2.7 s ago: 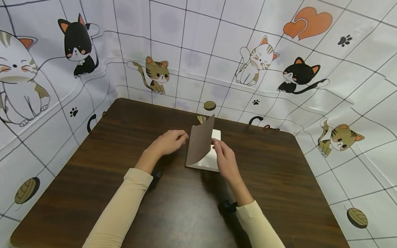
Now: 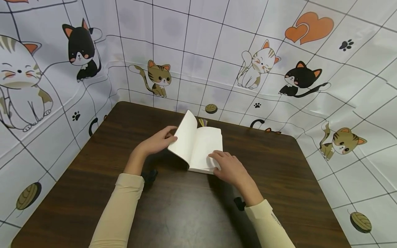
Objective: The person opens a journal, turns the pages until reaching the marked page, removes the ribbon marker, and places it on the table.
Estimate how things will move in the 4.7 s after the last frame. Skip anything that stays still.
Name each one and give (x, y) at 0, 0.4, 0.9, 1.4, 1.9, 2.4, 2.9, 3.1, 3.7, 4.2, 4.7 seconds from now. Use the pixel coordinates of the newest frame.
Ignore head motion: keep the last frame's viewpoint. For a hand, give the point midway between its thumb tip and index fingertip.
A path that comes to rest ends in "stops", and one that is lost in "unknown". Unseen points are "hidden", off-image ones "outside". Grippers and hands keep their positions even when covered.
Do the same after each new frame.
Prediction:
left hand: (175, 131) (174, 131) (174, 134) (175, 135) (177, 134) (177, 142) (170, 143) (170, 143) (171, 144) (174, 142) (176, 140)
right hand: (210, 161) (211, 151) (206, 144) (190, 146) (181, 153) (186, 155) (201, 162) (202, 163) (204, 165) (212, 148) (192, 149)

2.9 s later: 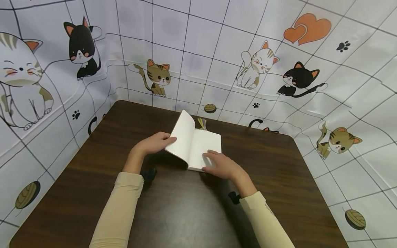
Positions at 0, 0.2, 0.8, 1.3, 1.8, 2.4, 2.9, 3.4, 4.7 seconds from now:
left hand: (170, 142) (169, 142) (170, 143) (174, 141) (176, 139) stops
right hand: (200, 161) (201, 162) (204, 164) (212, 147) (192, 148) (184, 153) (198, 161) (200, 162) (208, 156)

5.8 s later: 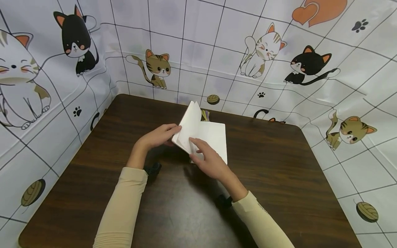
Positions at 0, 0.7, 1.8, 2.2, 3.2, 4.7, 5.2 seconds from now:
left hand: (180, 129) (175, 133) stops
right hand: (188, 147) (192, 151) (203, 157) (203, 157) (213, 138) (202, 142) (205, 139)

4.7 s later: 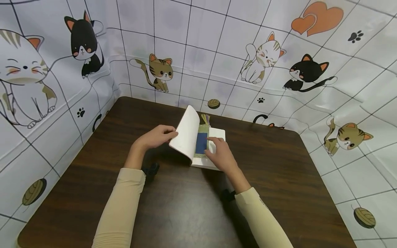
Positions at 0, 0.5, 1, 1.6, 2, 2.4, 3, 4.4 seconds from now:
green and blue ribbon bookmark: (202, 141) (201, 142) (201, 140) (222, 138) (232, 143) (232, 146) (233, 150) (236, 149)
right hand: (203, 145) (206, 142) (205, 140) (226, 138) (235, 143) (236, 147) (237, 147) (202, 159)

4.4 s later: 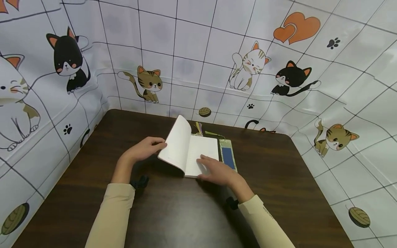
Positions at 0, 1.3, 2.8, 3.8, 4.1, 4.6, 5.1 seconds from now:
right hand: (195, 168) (206, 152) (194, 166) (203, 174) (204, 170) (208, 150) (186, 163)

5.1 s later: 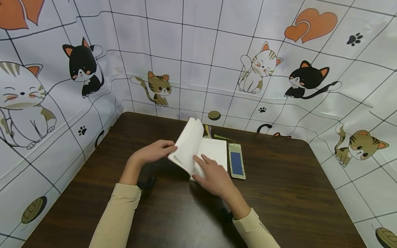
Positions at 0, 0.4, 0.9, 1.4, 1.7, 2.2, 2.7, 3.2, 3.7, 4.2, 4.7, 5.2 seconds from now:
right hand: (191, 166) (187, 169) (191, 171) (201, 174) (203, 174) (208, 175) (209, 166) (207, 154) (188, 163) (186, 166) (199, 170) (204, 173)

